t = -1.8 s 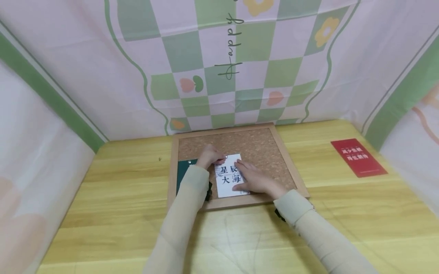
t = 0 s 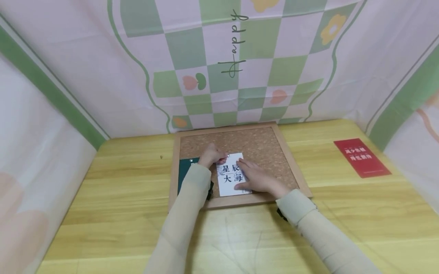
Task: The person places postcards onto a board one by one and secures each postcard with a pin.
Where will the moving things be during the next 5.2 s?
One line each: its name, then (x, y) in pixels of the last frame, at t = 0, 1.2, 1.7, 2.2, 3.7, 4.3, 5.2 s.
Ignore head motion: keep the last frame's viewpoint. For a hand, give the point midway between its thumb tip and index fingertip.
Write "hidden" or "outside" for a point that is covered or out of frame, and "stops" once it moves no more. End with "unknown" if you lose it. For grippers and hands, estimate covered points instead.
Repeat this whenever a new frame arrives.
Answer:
left hand: (235, 155) (235, 157) (235, 154) (234, 153) (187, 145) (187, 150) (186, 149)

